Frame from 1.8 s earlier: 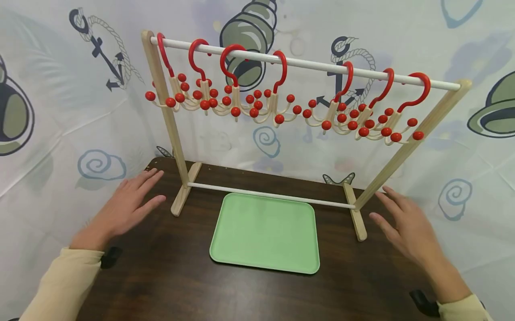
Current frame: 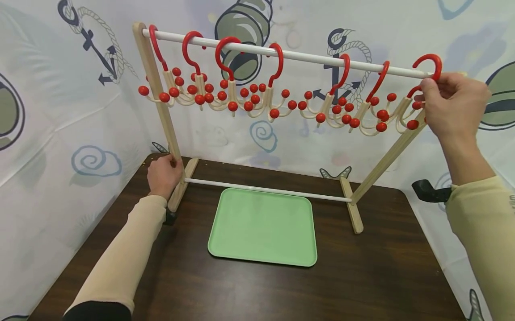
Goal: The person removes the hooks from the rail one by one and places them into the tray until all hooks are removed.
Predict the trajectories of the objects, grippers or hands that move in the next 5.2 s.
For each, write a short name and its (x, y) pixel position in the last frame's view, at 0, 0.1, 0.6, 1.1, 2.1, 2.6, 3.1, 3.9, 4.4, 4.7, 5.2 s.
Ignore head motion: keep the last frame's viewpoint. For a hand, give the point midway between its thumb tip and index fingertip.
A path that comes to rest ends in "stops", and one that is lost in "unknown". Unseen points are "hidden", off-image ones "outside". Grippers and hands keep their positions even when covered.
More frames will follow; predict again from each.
red and cream multi-prong hook: (405, 105) (407, 104) (427, 101) (400, 167) (306, 205) (298, 204) stops
right hand: (417, 77) (422, 74) (450, 72) (414, 143) (301, 199) (294, 197) (302, 201) (352, 229) (373, 152) (380, 110) (370, 75)

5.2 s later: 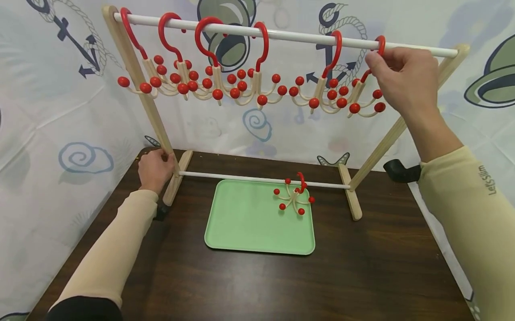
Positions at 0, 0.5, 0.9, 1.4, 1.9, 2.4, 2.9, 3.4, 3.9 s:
red and cream multi-prong hook: (357, 90) (363, 90) (378, 81) (397, 97) (374, 160) (328, 204) (310, 218) (303, 217) (298, 218)
right hand: (364, 54) (371, 46) (390, 36) (416, 55) (383, 133) (327, 189) (307, 204) (303, 205) (294, 211)

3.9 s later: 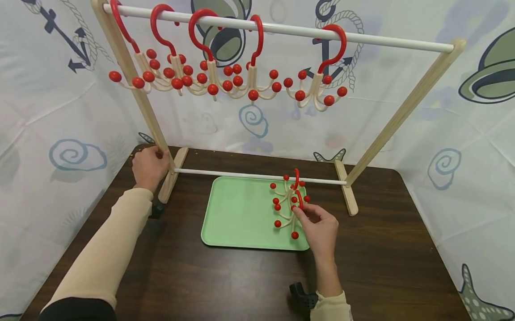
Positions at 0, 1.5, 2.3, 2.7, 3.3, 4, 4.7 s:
red and cream multi-prong hook: (316, 82) (316, 82) (319, 81) (318, 81) (332, 70) (286, 168) (259, 190)
right hand: (291, 208) (339, 124) (326, 51) (327, 49) (345, 31) (283, 146) (252, 181)

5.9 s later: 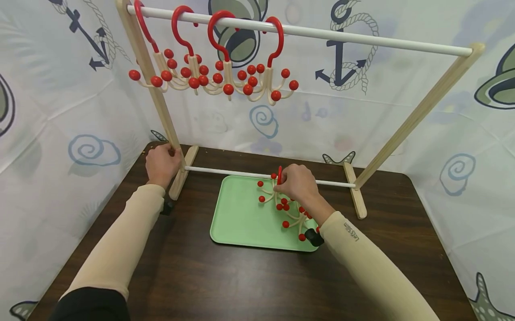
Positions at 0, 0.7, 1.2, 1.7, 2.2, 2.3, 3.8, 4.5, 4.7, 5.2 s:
red and cream multi-prong hook: (268, 77) (268, 77) (268, 77) (268, 77) (268, 77) (268, 77) (294, 70) (275, 189) (272, 201) (271, 213)
right hand: (271, 189) (274, 190) (277, 187) (278, 150) (279, 62) (276, 51) (300, 39) (273, 177) (269, 191) (268, 204)

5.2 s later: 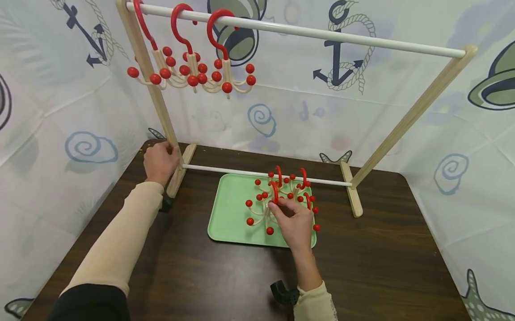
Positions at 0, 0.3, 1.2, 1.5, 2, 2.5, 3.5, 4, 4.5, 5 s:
red and cream multi-prong hook: (226, 69) (226, 69) (226, 69) (226, 69) (226, 69) (226, 69) (227, 69) (238, 55) (253, 53) (251, 142)
right hand: (266, 202) (265, 204) (268, 207) (275, 196) (262, 147) (233, 67) (218, 57) (230, 42) (247, 38) (241, 134)

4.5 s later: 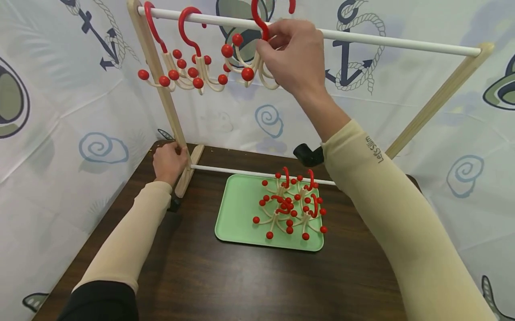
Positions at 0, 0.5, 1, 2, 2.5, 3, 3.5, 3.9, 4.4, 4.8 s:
red and cream multi-prong hook: (261, 54) (258, 143) (247, 177) (250, 187) stops
red and cream multi-prong hook: (201, 65) (201, 65) (201, 65) (201, 65) (201, 65) (201, 65) (201, 65) (201, 65) (201, 67) (224, 60)
right hand: (255, 39) (248, 135) (241, 170) (243, 180) (246, 180) (243, 167) (216, 92) (174, 60) (178, 63) (203, 58)

